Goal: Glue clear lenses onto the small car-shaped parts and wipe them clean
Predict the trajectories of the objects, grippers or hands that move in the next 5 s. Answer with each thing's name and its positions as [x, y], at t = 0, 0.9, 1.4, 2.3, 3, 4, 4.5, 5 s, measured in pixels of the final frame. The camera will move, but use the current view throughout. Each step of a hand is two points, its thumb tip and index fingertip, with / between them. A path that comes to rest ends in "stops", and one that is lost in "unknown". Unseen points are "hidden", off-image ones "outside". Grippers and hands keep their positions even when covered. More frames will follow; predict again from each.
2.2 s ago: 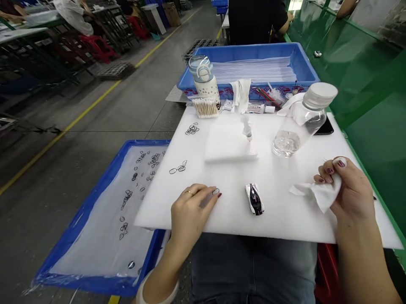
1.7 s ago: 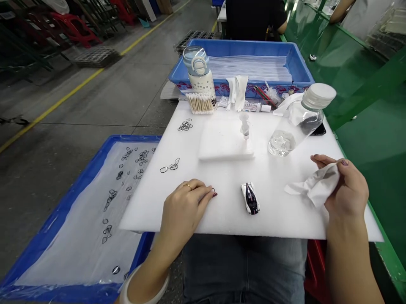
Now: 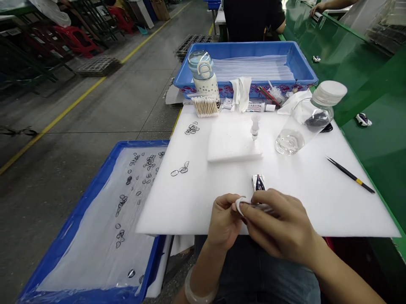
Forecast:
white wiping cloth: [249, 205] [326, 212] [348, 203] [263, 221] [275, 201] [257, 213] [319, 191] [299, 191]
clear black-rimmed lens: hidden [245, 205] [242, 202] hidden [238, 202] [240, 204] [239, 202] [250, 194]
left hand: [241, 205]/[242, 203] [246, 206]/[245, 202] [241, 203]/[242, 199] [253, 213]/[250, 201] [237, 204]/[240, 198] [241, 203]/[238, 201] [239, 201]/[239, 198] [250, 198]/[251, 191]
right hand: [255, 216]/[245, 208] [323, 199]/[320, 192] [381, 186]/[375, 196] [249, 211]/[252, 216] [263, 205]/[263, 204] [261, 216]/[251, 210] [344, 182]/[335, 183] unknown

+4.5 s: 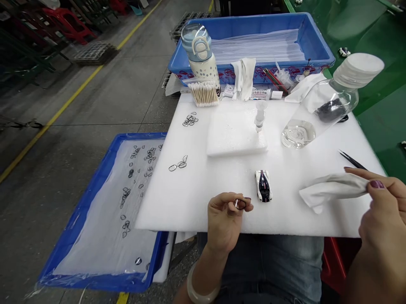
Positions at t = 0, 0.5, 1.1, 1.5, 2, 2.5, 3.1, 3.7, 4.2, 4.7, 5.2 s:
white wiping cloth: [330, 190] [305, 190] [280, 189] [281, 189] [279, 188] [296, 207] [280, 208] [303, 177] stops
black and white car-shaped part: [263, 186] [263, 186] [265, 180] [266, 184] [266, 184] [266, 195] [261, 196] [257, 194] [260, 194] outside outside
black and white car-shaped part: [403, 147] [403, 147] [403, 147] [403, 147] [403, 147] [403, 147] [403, 147] [403, 147] [403, 147] outside outside
clear black-rimmed lens: [240, 203] [252, 192] [258, 188] [262, 185] [262, 184] hidden hidden hidden hidden hidden hidden
left hand: [240, 203]/[240, 198] [252, 196]/[253, 189] [268, 191]/[270, 187] [263, 191]/[263, 179] [259, 189]/[262, 178] [265, 200]/[266, 182] [251, 196]/[260, 184] [252, 193]/[260, 183] [249, 196]/[257, 179] [257, 204]/[263, 190] [259, 204]/[264, 192]

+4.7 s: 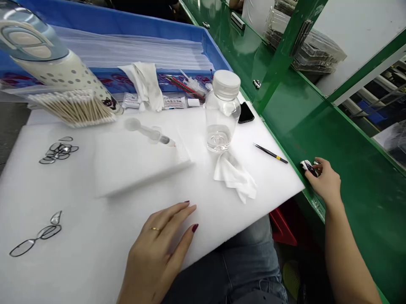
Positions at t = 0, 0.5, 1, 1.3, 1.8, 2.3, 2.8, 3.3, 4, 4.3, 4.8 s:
black and white car-shaped part: [309, 168] [316, 190] [316, 190] [316, 190] [316, 190] [316, 190] [316, 190] [316, 190] hidden hidden hidden
black and white car-shaped part: [315, 170] [326, 170] [162, 239] [177, 233] [190, 229] [187, 223] [190, 218] [191, 219] [194, 217] [196, 218] [200, 219]
clear glue syringe: [151, 133] [151, 133] [151, 133] [151, 133] [195, 141] [197, 172] [218, 194] [218, 193] [226, 194] [226, 196] [242, 143]
left hand: [191, 226]/[195, 208] [193, 225]/[196, 208] [200, 233]/[165, 196] [205, 240]/[195, 210] [203, 231]/[197, 207] [197, 224]/[193, 203] [199, 221]/[193, 204] stops
right hand: [306, 170]/[313, 158] [326, 170]/[331, 164] [201, 211]/[178, 216] [168, 151]/[170, 139] [161, 164]/[158, 162] [183, 177]/[188, 188] [187, 197]/[220, 213] [211, 184]/[219, 214] [249, 175]/[222, 212] [251, 176]/[224, 215] unknown

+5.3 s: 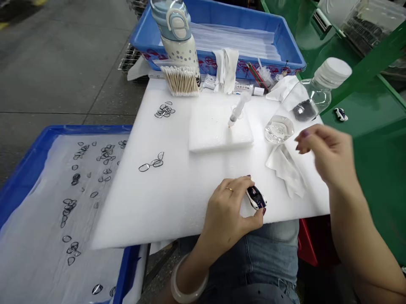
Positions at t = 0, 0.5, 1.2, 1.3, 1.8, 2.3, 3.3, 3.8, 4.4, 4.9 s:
white wiping cloth: [285, 169] [296, 169] [288, 169] [281, 166] [285, 166] [290, 169] [324, 187] [257, 213] [279, 187] [266, 190]
black and white car-shaped part: [256, 198] [252, 193] [250, 188] stops
clear black-rimmed lens: [144, 167] [144, 167] [144, 167] [144, 167] [151, 163] [150, 165] [254, 217] [249, 221] [258, 211] [254, 197]
left hand: [254, 206]/[256, 185] [254, 204]/[251, 181] [198, 182]/[201, 174] [151, 168]/[154, 162] [147, 165]/[146, 159] [148, 164]/[148, 160] [259, 214]/[256, 203] [255, 219]/[251, 208] [257, 211]/[252, 202] [255, 196]/[256, 191]
right hand: [303, 132]/[299, 143] [299, 151]/[293, 150] [290, 152]/[287, 151] [294, 151]/[288, 150] [289, 145]/[284, 146] [304, 134]/[298, 147] [370, 177]/[353, 186] [267, 228]/[257, 225] [279, 191]/[277, 191] [261, 188]/[260, 188]

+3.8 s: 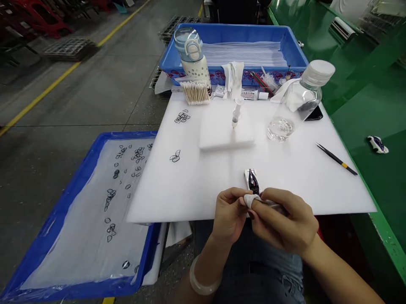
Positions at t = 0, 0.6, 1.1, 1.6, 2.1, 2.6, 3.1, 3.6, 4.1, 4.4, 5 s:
white wiping cloth: [254, 201] [279, 181] [270, 186] [269, 187] [272, 186] [265, 191] [262, 192] [310, 154] stops
black and white car-shaped part: [252, 182] [252, 182] [251, 180] [253, 183] [253, 185] [251, 185] [250, 184] [252, 185] [389, 193] outside outside
black and white car-shaped part: [377, 144] [377, 144] [377, 144] [377, 144] [377, 144] [377, 144] [377, 144] [377, 144] [377, 144] [377, 144] [403, 162]
clear black-rimmed lens: [242, 201] [252, 194] [252, 186] [252, 181] hidden hidden hidden hidden hidden hidden hidden
left hand: [248, 201]/[248, 195] [251, 196]/[249, 190] [256, 189]/[257, 184] [248, 187]/[250, 178] [251, 193]/[258, 171] [250, 187]/[254, 177] [244, 185]/[254, 177] [237, 178]/[250, 173] [243, 184]/[248, 176] [247, 186]/[249, 177] [247, 187]/[251, 179]
right hand: [258, 209]/[249, 206] [276, 182]/[273, 182] [262, 182]/[261, 183] [261, 184]/[260, 185] [268, 183]/[266, 183] [264, 193]/[259, 190] [261, 196]/[255, 191] [278, 170]/[277, 158] [376, 197]/[397, 188] outside [374, 178]/[388, 158]

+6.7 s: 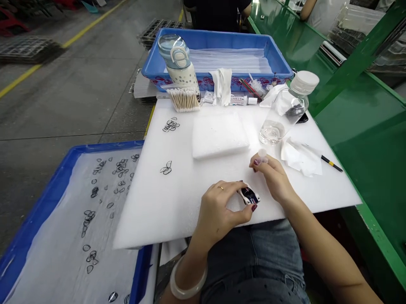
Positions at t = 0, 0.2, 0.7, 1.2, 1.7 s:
clear glue syringe: [261, 159] [297, 164] [286, 176] stops
right hand: [259, 158]/[258, 166] [318, 153]/[281, 184] [329, 155]/[284, 193] stops

